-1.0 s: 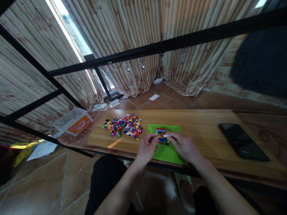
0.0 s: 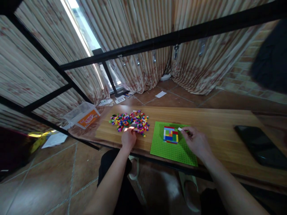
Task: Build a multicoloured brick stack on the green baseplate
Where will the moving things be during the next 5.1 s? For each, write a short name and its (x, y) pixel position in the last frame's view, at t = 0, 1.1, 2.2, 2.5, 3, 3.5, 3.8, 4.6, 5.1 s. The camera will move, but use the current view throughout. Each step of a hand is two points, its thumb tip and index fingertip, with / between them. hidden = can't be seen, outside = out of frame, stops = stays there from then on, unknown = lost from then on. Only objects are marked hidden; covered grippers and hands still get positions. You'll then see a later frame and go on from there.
white brick: (180, 129) (179, 128) (176, 130) (176, 130) (174, 131) stops
left hand: (132, 132)/(134, 128) (145, 136)/(144, 135) (146, 136)/(145, 135) (146, 136)/(145, 135) (146, 136)/(145, 136) (144, 135)/(144, 133) (165, 137)/(167, 131) (172, 141)/(175, 132) (173, 141)/(176, 132)
right hand: (182, 130)/(181, 131) (181, 129)/(179, 130) (176, 129)/(174, 128) (176, 129)/(174, 129) (174, 129)/(172, 129) (179, 126)/(174, 126) (178, 126)/(174, 127) (172, 126)/(171, 129) (172, 126)/(171, 129)

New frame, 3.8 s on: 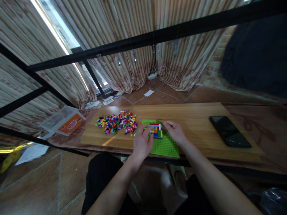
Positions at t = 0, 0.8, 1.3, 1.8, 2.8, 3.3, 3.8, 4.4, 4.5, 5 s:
white brick: (135, 135) (135, 135) (135, 135) (135, 135) (135, 135) (135, 135) (147, 139) (152, 136) (151, 135) (147, 135)
left hand: (151, 134)/(152, 129) (158, 137)/(160, 129) (159, 138)/(161, 129) (158, 138)/(160, 128) (142, 140)/(140, 132) (135, 137)/(135, 136) (144, 140)/(145, 140) (158, 137)/(155, 139) (158, 138)/(155, 139) (153, 137)/(150, 137)
right hand: (163, 123)/(159, 124) (157, 123)/(158, 126) (157, 123)/(157, 126) (163, 119)/(160, 124) (163, 121)/(161, 125) (162, 123)/(162, 126) (157, 130)/(154, 125) (155, 136)/(155, 136) (155, 135)/(155, 136) (156, 132)/(157, 134)

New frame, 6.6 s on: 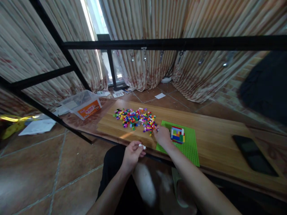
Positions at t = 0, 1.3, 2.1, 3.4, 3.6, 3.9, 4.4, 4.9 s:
white brick: (143, 146) (143, 142) (186, 131) (184, 130) (184, 130) (182, 131) (184, 132) (184, 132)
left hand: (146, 146)/(141, 145) (144, 144)/(142, 143) (178, 138)/(181, 131) (179, 142)/(185, 133) (179, 141)/(184, 134) (178, 142)/(185, 134) (151, 144)/(153, 134) (152, 137)/(152, 131)
right hand: (155, 131)/(154, 131) (146, 142)/(144, 140) (187, 129)/(186, 129) (185, 129)/(183, 129) (184, 129)/(183, 129) (183, 129)/(181, 130) (189, 133)/(187, 126) (181, 137)/(182, 126)

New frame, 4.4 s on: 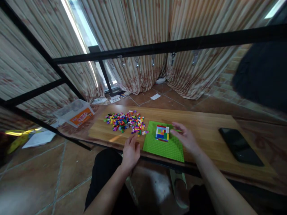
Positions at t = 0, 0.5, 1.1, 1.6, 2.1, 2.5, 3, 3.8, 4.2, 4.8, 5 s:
green brick: hidden hidden hidden hidden hidden hidden hidden (154, 128) (149, 131) (135, 132) (135, 132)
left hand: (138, 144)/(139, 135) (140, 138)/(140, 132) (140, 138)/(140, 132) (138, 136)/(139, 131) (141, 134)/(141, 131) (141, 132)/(142, 130) (139, 131)/(140, 132) (154, 132)/(151, 130) (148, 133)/(146, 132) (125, 129)/(126, 128) (123, 125)/(123, 121)
right hand: (170, 131)/(171, 124) (165, 136)/(167, 124) (167, 130)/(165, 128) (167, 130)/(165, 127) (169, 130)/(167, 129) (169, 130)/(167, 129) (169, 130)/(167, 129) (169, 129)/(167, 128) (171, 129)/(168, 128) stops

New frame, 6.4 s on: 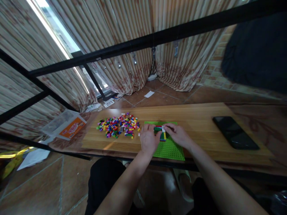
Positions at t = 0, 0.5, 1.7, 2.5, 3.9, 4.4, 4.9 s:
left hand: (160, 132)/(156, 128) (160, 132)/(157, 128) (156, 127)/(154, 126) (157, 128)/(156, 127) (136, 142)/(136, 142) stops

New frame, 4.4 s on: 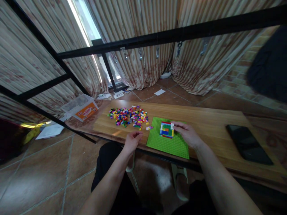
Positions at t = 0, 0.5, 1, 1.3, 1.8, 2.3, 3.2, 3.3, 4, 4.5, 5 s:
small grey brick: hidden hidden hidden hidden hidden hidden hidden hidden hidden (144, 123) (156, 124)
left hand: (144, 134)/(143, 133) (145, 134)/(145, 133) (142, 135)/(142, 134) (142, 135)/(142, 135) (138, 132)/(138, 131) (133, 128)/(134, 124) (142, 128)/(141, 127) (142, 128)/(141, 127) (132, 121)/(130, 118) (143, 124)/(144, 122) (158, 125)/(158, 125)
right hand: (172, 127)/(170, 124) (172, 127)/(169, 125) (172, 122)/(170, 124) (169, 122)/(171, 125) (181, 119)/(178, 123) (186, 119)/(183, 122) (181, 121)/(180, 123) (181, 121)/(180, 123) (178, 123)/(177, 125) (177, 122)/(176, 124) (179, 121)/(177, 124)

